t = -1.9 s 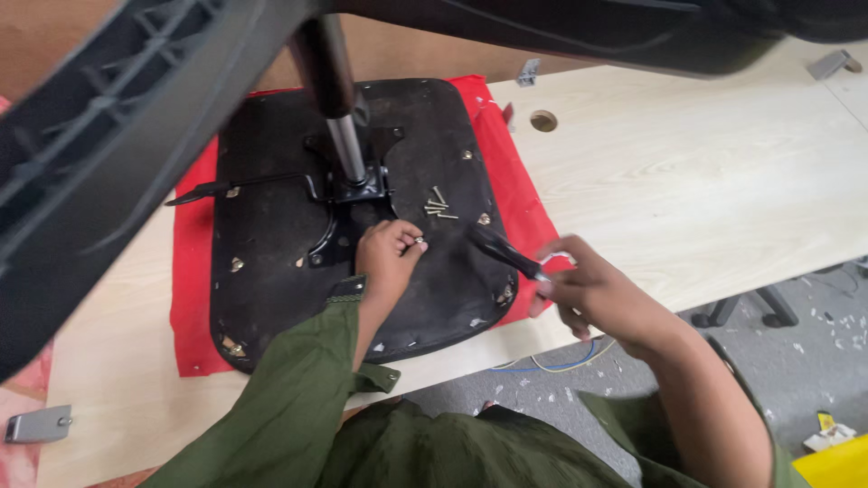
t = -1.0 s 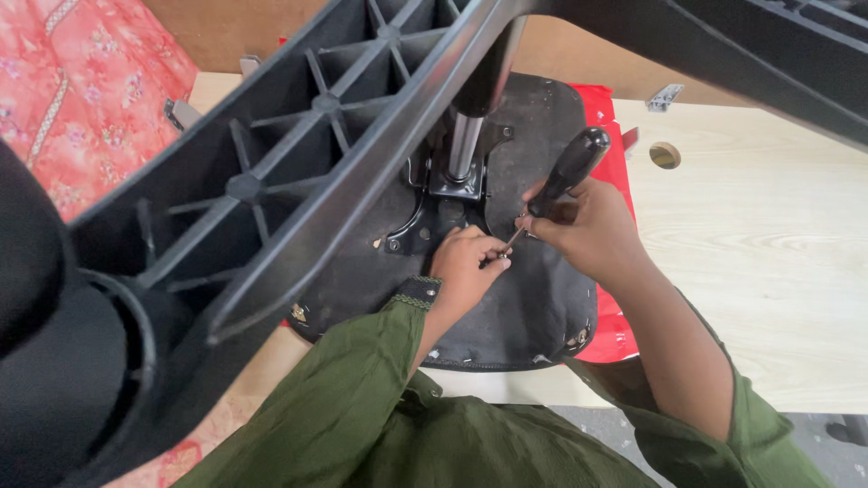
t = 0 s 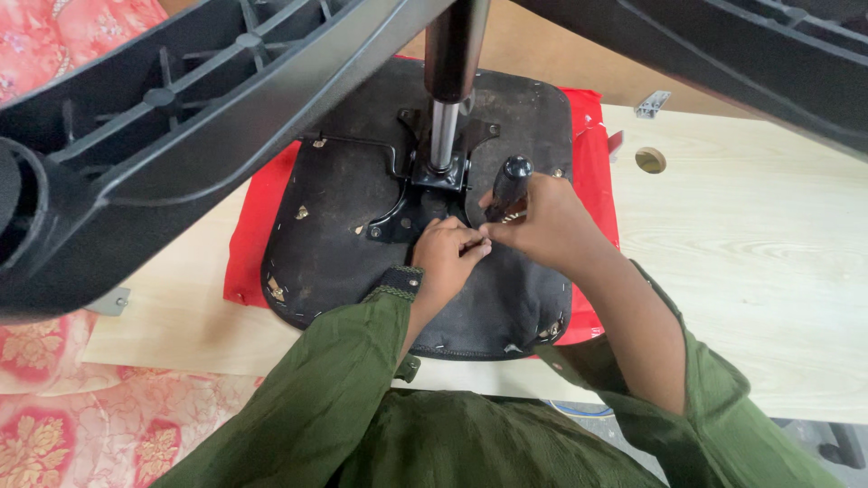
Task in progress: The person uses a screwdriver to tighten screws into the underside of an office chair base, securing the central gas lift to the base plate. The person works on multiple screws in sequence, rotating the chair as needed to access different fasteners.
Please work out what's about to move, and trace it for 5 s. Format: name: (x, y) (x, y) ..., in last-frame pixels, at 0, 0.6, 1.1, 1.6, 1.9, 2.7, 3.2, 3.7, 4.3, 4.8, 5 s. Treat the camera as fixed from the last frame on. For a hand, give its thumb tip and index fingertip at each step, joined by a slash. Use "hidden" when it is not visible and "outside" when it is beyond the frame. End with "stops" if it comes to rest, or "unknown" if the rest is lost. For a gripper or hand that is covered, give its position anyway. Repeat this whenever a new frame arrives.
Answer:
black-handled screwdriver: (503, 194) (507, 192) (502, 209) (490, 210) (489, 215) (486, 212) (487, 209) (487, 181) (487, 192) (487, 209) (485, 206)
right hand: (492, 231)/(492, 207) (486, 207)/(528, 172) (493, 161)/(518, 160) (470, 189)/(506, 168) (481, 174)/(487, 145) (468, 173)/(512, 163) (484, 172)/(502, 154) (468, 172)/(502, 151) (478, 180)/(504, 157) (469, 177)/(486, 161) (455, 171)/(497, 172)

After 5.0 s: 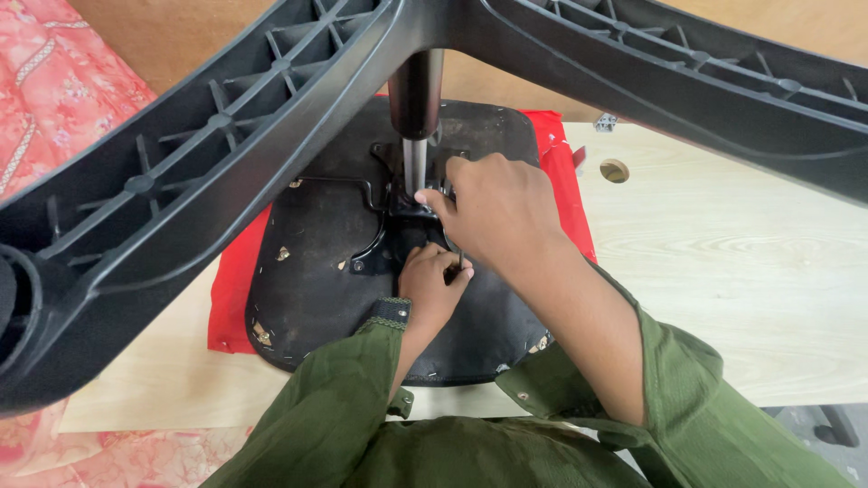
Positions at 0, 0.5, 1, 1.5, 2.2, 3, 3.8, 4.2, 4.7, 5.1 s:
right hand: (427, 202)/(468, 200) (439, 191)/(468, 188) (434, 200)/(476, 173) (433, 194)/(471, 179) (459, 198)/(474, 175) (457, 197)/(457, 178) (435, 210)/(475, 183) (443, 214)/(479, 189) (443, 218)/(482, 199) (460, 219)/(468, 215)

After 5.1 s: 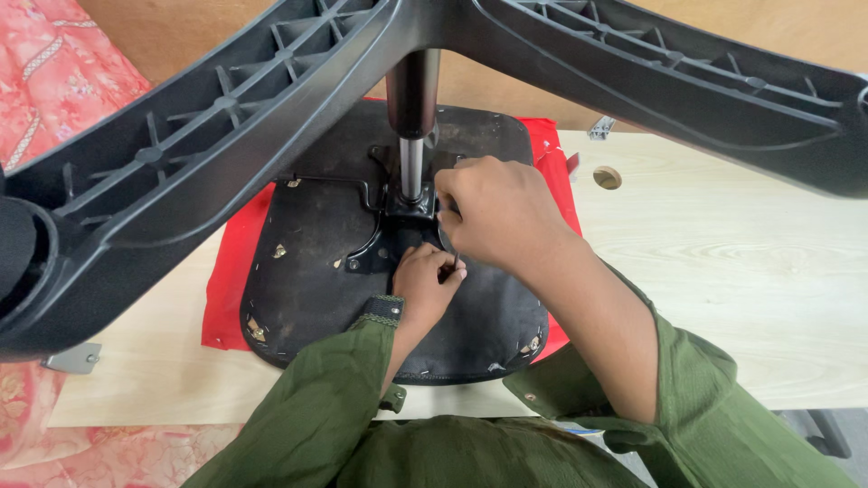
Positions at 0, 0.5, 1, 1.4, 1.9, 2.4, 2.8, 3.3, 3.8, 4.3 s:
black-handled screwdriver: (454, 225) (462, 233) (456, 241) (458, 244) (454, 237) (456, 251) (455, 240) stops
right hand: (455, 216)/(463, 212) (455, 208)/(469, 197) (436, 210)/(460, 195) (444, 213)/(464, 189) (434, 214)/(471, 195) (432, 203)/(466, 196) (427, 204)/(467, 193) (437, 196)/(465, 194) (430, 201)/(469, 185) (446, 202)/(468, 186)

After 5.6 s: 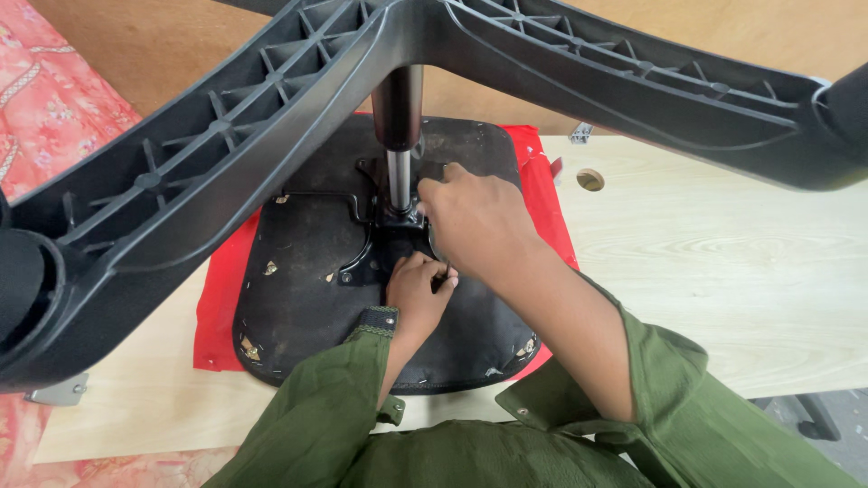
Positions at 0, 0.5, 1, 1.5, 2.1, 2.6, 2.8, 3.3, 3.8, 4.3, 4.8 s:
black-handled screwdriver: (446, 255) (449, 257) (448, 257) (449, 252) (445, 254) (446, 255) (446, 253) (443, 258) (445, 254) (448, 251) (451, 234)
right hand: (428, 212)/(440, 206) (433, 213)/(464, 189) (421, 212)/(457, 189) (425, 217)/(456, 190) (442, 216)/(443, 192) (442, 212)/(459, 181) (437, 213)/(438, 189) (436, 215)/(438, 201) (413, 214)/(422, 204) (457, 223)/(457, 202) (432, 228)/(444, 212)

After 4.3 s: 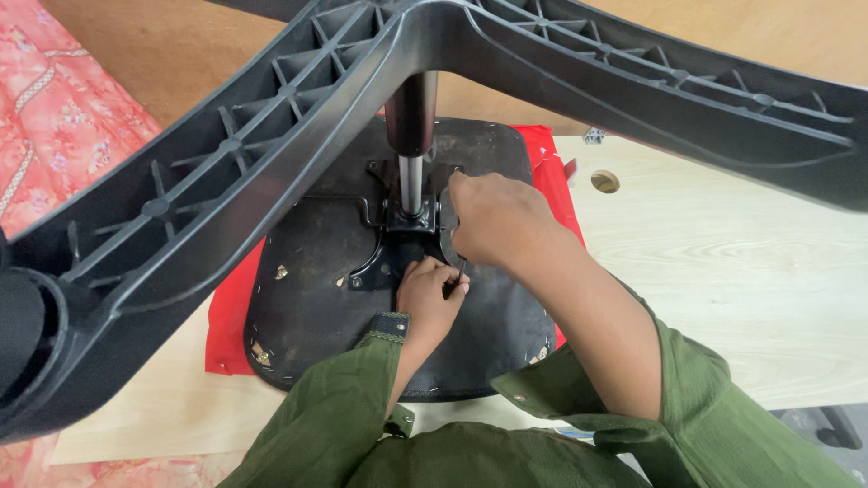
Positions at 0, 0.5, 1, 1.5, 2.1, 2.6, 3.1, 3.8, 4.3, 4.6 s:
right hand: (471, 229)/(471, 207) (446, 235)/(458, 218) (468, 225)/(464, 207) (461, 227)/(468, 209) (433, 211)/(473, 201) (444, 223)/(471, 204) (447, 215)/(473, 202) (462, 216)/(473, 196) (441, 222)/(478, 214) (440, 221)/(463, 211)

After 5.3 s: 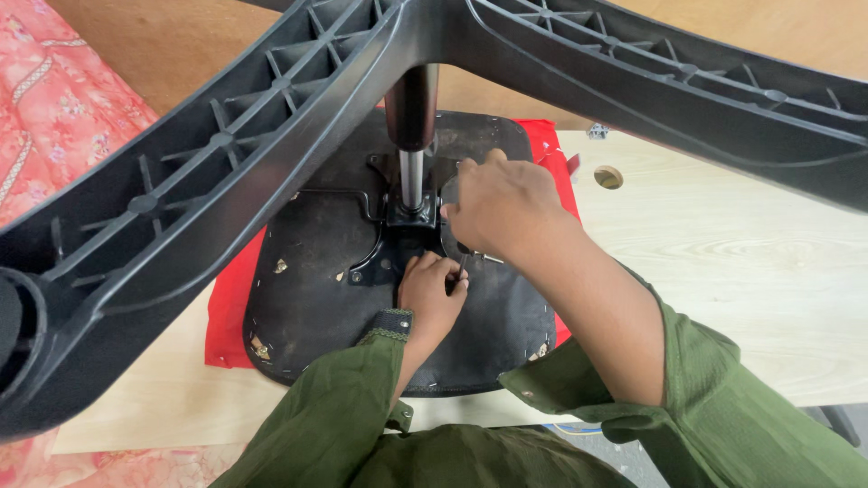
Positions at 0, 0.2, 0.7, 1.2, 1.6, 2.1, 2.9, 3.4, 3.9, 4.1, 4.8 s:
black-handled screwdriver: (464, 247) (462, 251) (464, 247) (459, 254) (457, 257) (447, 235) (460, 257) (461, 251) (462, 259) (459, 265) (447, 236)
right hand: (446, 206)/(474, 179) (444, 216)/(457, 197) (475, 222)/(468, 207) (459, 225)/(465, 208) (460, 226)/(459, 210) (456, 226)/(456, 199) (435, 223)/(473, 218) (443, 216)/(477, 210) (450, 210)/(477, 198) (454, 217)/(473, 196) (437, 223)/(447, 217)

